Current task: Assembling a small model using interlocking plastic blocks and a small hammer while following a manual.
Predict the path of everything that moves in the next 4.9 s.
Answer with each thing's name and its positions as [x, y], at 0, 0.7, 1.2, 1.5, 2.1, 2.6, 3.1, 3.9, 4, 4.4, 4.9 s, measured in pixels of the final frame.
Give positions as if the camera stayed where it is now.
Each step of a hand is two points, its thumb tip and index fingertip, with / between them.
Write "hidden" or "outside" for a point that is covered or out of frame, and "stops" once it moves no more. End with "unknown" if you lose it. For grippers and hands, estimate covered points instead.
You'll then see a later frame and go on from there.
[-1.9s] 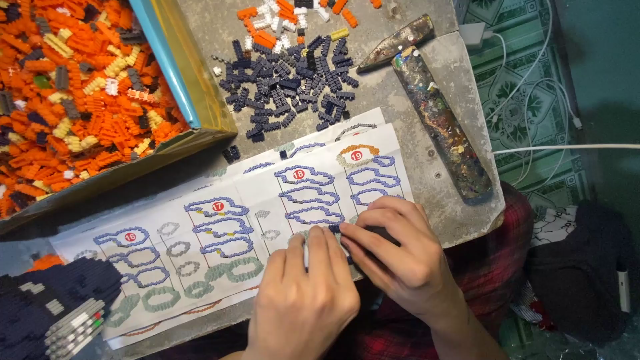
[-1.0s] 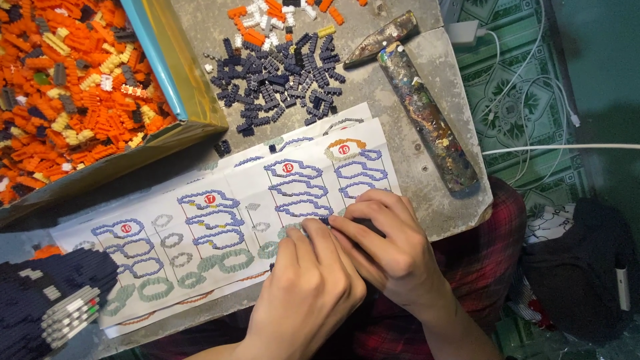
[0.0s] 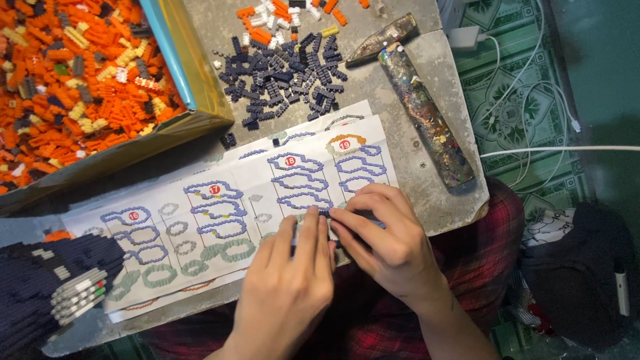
paint-spattered small hammer: [416, 100] [416, 100] [424, 81] [390, 219] [376, 240] [369, 239] [411, 202] [425, 143] stops
navy block loop assembly: [323, 215] [329, 230] [320, 229] [319, 228] [314, 231] [313, 231] [314, 232] [320, 229] [318, 227] [315, 231] [307, 231]
left hand: [333, 241]/[321, 219] [317, 244]/[316, 233] [292, 238]/[304, 225] [297, 238]/[300, 229] [292, 239]/[297, 229] [291, 239]/[295, 228] [293, 237]/[295, 228] [300, 236]/[298, 228] [297, 239]/[297, 226] [292, 240]/[291, 226] [279, 219]/[280, 218]
right hand: [335, 222]/[334, 210] [424, 147]/[437, 105] [442, 144]/[452, 70] [423, 258]/[395, 221] [417, 268]/[381, 243] [412, 271]/[376, 244] [434, 244]/[417, 209] [361, 231]/[362, 212] [327, 255]/[341, 222] [317, 256]/[334, 228] [316, 257]/[331, 232]

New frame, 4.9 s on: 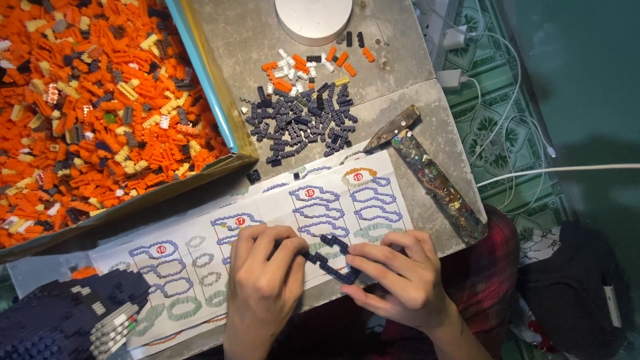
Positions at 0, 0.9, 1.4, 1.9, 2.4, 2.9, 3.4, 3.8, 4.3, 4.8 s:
navy block loop assembly: [328, 258] [320, 262] [314, 276] [310, 290] [297, 278] stops
small navy block: hidden hidden [372, 215] [348, 282] [338, 266] [327, 251] [322, 260] [322, 259] [323, 260] [317, 258]
left hand: [301, 247]/[302, 246] [319, 251]/[308, 235] [326, 275]/[311, 264] [326, 289]/[291, 235] [317, 275]/[313, 268] [314, 269]/[312, 261] [318, 270]/[315, 261] [319, 270]/[316, 263] [320, 269]/[317, 262] [316, 269]/[313, 256]
right hand: [337, 282]/[350, 258] [336, 154]/[321, 138] [354, 219]/[353, 210] [348, 292]/[355, 287] [358, 269]/[360, 260] [332, 255]/[331, 243] [327, 260]/[325, 254] [327, 261]/[327, 255] [328, 262]/[327, 253] [320, 261]/[319, 256]

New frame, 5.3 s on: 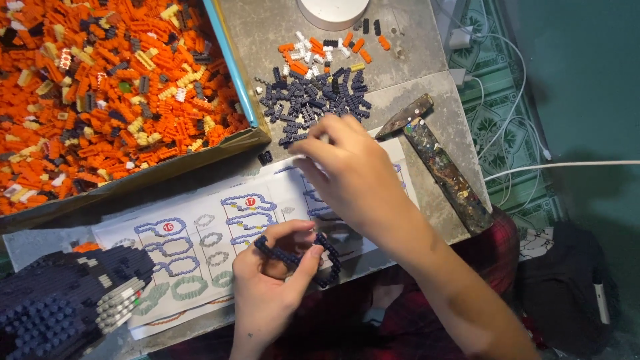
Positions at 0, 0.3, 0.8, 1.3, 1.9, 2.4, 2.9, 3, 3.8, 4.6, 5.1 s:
navy block loop assembly: [302, 259] [301, 263] [301, 267] [307, 262] [308, 264] [311, 264] [311, 267] [311, 267] [309, 268] [332, 238] [343, 244]
small navy block: hidden hidden hidden hidden [371, 226] [353, 242] [339, 247] [339, 247] [336, 247] hidden hidden
left hand: [318, 248]/[312, 228] [321, 255]/[312, 237] [323, 261]/[319, 252] [325, 255]/[325, 243] [328, 254]/[329, 247] [331, 256]/[331, 248] [333, 258]/[335, 251] [333, 258]/[334, 252] [332, 259]/[332, 257] [273, 255]/[271, 219] [353, 261]/[334, 214]
right hand: [298, 159]/[296, 149] [291, 141]/[297, 141] [399, 201]/[395, 189] [406, 230]/[404, 225] [372, 231]/[373, 224] [355, 250]/[356, 240] [344, 254]/[345, 246] [344, 254]/[344, 245] [338, 253]/[342, 247] [347, 232]/[347, 211] [354, 251]/[355, 235]

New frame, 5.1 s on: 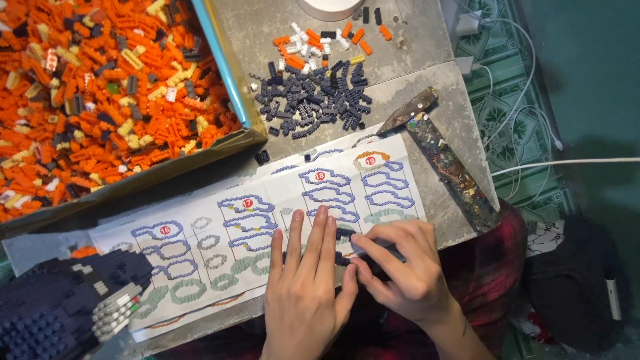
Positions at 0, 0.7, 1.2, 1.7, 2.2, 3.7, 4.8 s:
navy block loop assembly: [343, 248] [337, 245] [333, 244] [333, 248] [329, 250] [326, 253] [325, 255]
tiny square navy block: [307, 158] [307, 158] [307, 158] [307, 158] hidden [330, 223] [329, 224]
left hand: [353, 264]/[334, 217] [313, 247]/[315, 233] [314, 247]/[316, 227] [334, 253]/[318, 223] [323, 257]/[321, 226] [319, 251]/[324, 228] [318, 252]/[322, 228]
right hand: [354, 255]/[356, 239] [351, 259]/[356, 239] [352, 256]/[356, 239] [368, 227]/[366, 212] [329, 176]/[328, 160] [338, 232]/[335, 224] [337, 230]/[334, 222]

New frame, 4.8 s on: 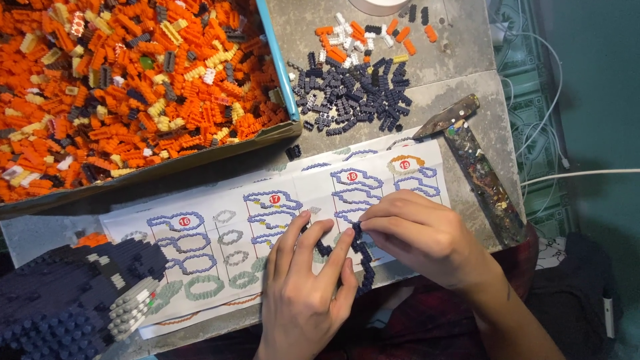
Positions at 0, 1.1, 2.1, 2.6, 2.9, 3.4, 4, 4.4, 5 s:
navy block loop assembly: [352, 259] [353, 258] [352, 256] [353, 256] [354, 257] [361, 256] [361, 255] [362, 251] [337, 244]
left hand: [344, 256]/[351, 232] [344, 256]/[351, 232] [343, 254]/[350, 231] [343, 255]/[352, 232] [344, 255]/[352, 232] [359, 264]/[351, 232] [364, 266]/[349, 231] [383, 279]/[348, 235] [370, 261]/[342, 230]
right hand: [367, 234]/[366, 226] [363, 237]/[366, 231] [363, 232]/[365, 226] [365, 237]/[363, 228] [366, 242]/[364, 228] [351, 139]/[353, 129] [412, 216]/[409, 202] [415, 229]/[420, 214] [416, 226]/[418, 218]

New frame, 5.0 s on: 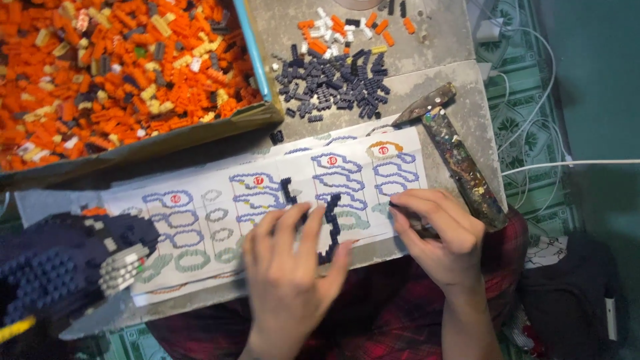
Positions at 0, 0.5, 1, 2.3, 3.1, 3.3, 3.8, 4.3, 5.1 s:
navy block loop assembly: [316, 222] [316, 216] [314, 217] [310, 224] [337, 238] [338, 242] [337, 235] [341, 237] [341, 238]
small navy block: [391, 204] [344, 231] [330, 238] hidden hidden hidden hidden hidden hidden
left hand: [347, 239]/[321, 208] [309, 243]/[322, 216] [322, 239]/[319, 221] [331, 234]/[315, 223] [336, 232]/[337, 214] [344, 242]/[337, 215] [343, 229]/[337, 216] [342, 230]/[337, 219] [341, 234]/[328, 211]
right hand: [394, 208]/[394, 199] [354, 240]/[350, 232] [339, 249]/[338, 237] [372, 228]/[369, 217] [354, 261]/[368, 222] [355, 280]/[365, 225] [362, 248]/[362, 225] [383, 134]/[380, 115] [382, 219]/[382, 195]

